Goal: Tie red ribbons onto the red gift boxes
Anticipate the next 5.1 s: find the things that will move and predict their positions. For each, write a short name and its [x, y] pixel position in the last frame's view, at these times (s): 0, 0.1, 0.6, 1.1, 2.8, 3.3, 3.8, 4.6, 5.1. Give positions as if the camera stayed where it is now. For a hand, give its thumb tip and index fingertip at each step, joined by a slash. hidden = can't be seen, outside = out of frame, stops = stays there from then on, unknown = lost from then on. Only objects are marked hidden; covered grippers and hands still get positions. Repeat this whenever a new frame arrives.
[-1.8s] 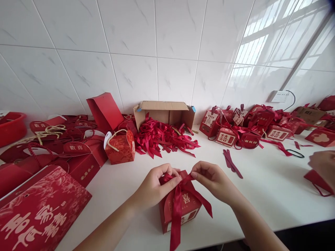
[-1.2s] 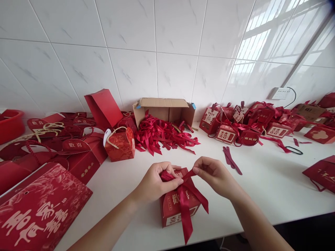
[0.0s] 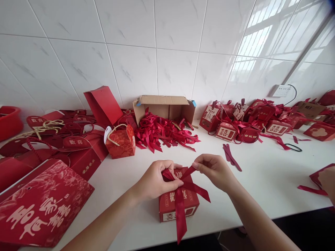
red gift box with ribbon bow: [178, 197] [179, 197] [180, 196] [177, 198] [201, 176] [284, 143] stops
bunch of flat dark red strips: [231, 157] [231, 157] [231, 157] [231, 157] [231, 157] [231, 157] [231, 157] [202, 196] hidden
left hand: [184, 183]/[172, 180] [184, 181]/[172, 180] [170, 166]/[168, 182] [170, 167]/[172, 176] [154, 160]/[157, 163] [154, 163]/[157, 166] [155, 166]/[159, 169] [150, 179]/[157, 171] [150, 178]/[156, 170]
right hand: [192, 163]/[195, 169] [192, 162]/[195, 168] [200, 155]/[197, 158] [173, 184]/[175, 183] [214, 156]/[216, 161] unknown

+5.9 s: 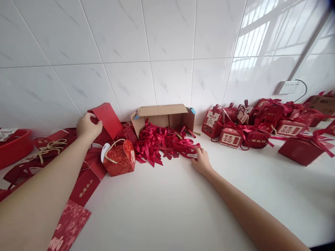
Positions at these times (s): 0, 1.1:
plain red tapered gift box: [106, 121] [175, 172]
left hand: [105, 119]/[96, 118] [165, 160]/[168, 152]
right hand: [195, 159]/[192, 149] [184, 157]/[179, 152]

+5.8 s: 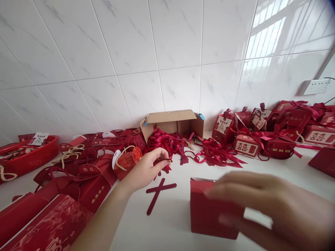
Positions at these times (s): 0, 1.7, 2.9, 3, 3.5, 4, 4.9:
dark red handle strap: hidden hidden [176, 231] [180, 237] [183, 247] hidden [221, 216]
small gold split pin: [170, 161] hidden [178, 226] [179, 225] hidden hidden [222, 200]
left hand: [168, 160]/[167, 162] [182, 192]/[184, 201] [178, 211]/[176, 235] [173, 206]/[176, 231] [177, 223]/[179, 229] [198, 193]/[196, 170] [210, 191]/[199, 184]
right hand: [224, 212]/[212, 202] [206, 207]/[188, 211] [194, 231]/outside [193, 230]/[178, 250] [187, 249]/outside unknown

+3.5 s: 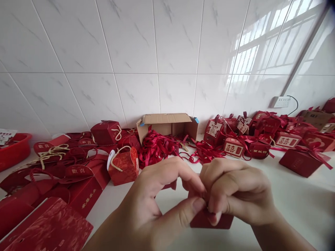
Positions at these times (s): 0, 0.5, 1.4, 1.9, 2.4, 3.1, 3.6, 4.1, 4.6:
plain red tapered gift box: [209, 216] [209, 216] [217, 196] [215, 199] [213, 201] [221, 200] [230, 198] [222, 224] [227, 214]
dark red handle strap: [210, 215] [283, 224] [223, 204] [222, 205] [221, 206] [224, 214] [222, 222] [220, 235] [223, 227]
small gold split pin: hidden hidden [222, 191] [220, 187] [215, 186] [229, 189] [240, 191] [239, 242] [239, 227]
left hand: [199, 200]/[204, 203] [205, 183]/[200, 165] [212, 183]/[202, 178] [211, 179]/[212, 182] [211, 180]/[213, 184] [221, 201]/[210, 186] [203, 187]/[202, 195] [227, 205]/[236, 207] [229, 211]/[246, 211]
right hand: [217, 213]/[214, 222] [279, 215]/[284, 214] [223, 194]/[224, 198] [221, 190]/[221, 193] [219, 186]/[218, 187] [219, 184]/[228, 185] [241, 197]/[256, 201] [244, 246]/[260, 250] [241, 232]/[259, 236]

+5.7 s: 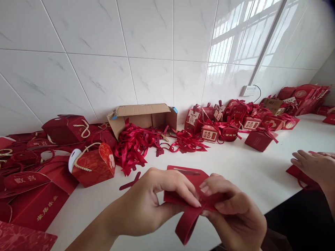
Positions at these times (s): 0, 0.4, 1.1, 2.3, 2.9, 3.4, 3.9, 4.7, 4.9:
plain red tapered gift box: [189, 185] [190, 184] [191, 188] [212, 189] [216, 191] [217, 171] [234, 146] stops
dark red handle strap: [187, 224] [188, 219] [191, 213] [197, 238] [197, 240] [222, 168] [233, 138] stops
small gold split pin: hidden hidden hidden [213, 216] [212, 221] [221, 145] hidden hidden hidden
left hand: [189, 206]/[203, 213] [192, 200]/[205, 209] [193, 200]/[204, 205] [196, 215]/[208, 233] [192, 213]/[195, 232] unknown
right hand: [205, 208]/[221, 216] [204, 205]/[224, 218] [206, 200]/[225, 213] [235, 214]/[250, 247] [229, 224]/[242, 235] [224, 178]/[229, 168] [172, 154]/[167, 146] [151, 162]/[152, 166] [149, 166]/[151, 166]

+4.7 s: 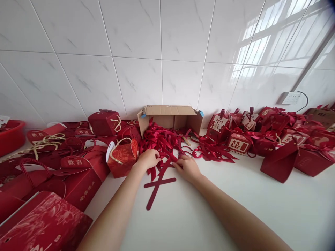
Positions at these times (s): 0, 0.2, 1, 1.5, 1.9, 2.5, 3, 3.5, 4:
dark red handle strap: hidden hidden hidden hidden hidden [161, 162] [185, 142] [189, 143] [194, 150]
small gold split pin: hidden hidden hidden hidden [186, 138] [206, 129] [205, 135] [210, 136] [208, 137]
left hand: [161, 158]/[159, 157] [165, 161]/[164, 158] [167, 162]/[164, 161] [164, 157]/[163, 155] [173, 164]/[173, 163] [168, 144]/[170, 146] [192, 147]/[193, 143] [194, 149]/[196, 149] [200, 155]/[202, 160]
right hand: [174, 163]/[175, 167] [173, 166]/[174, 166] [175, 164]/[170, 162] [168, 162]/[165, 162] [186, 141]/[187, 143] [208, 132]/[208, 131] [207, 142]/[210, 140] [210, 138]/[212, 137] [209, 140]/[212, 138]

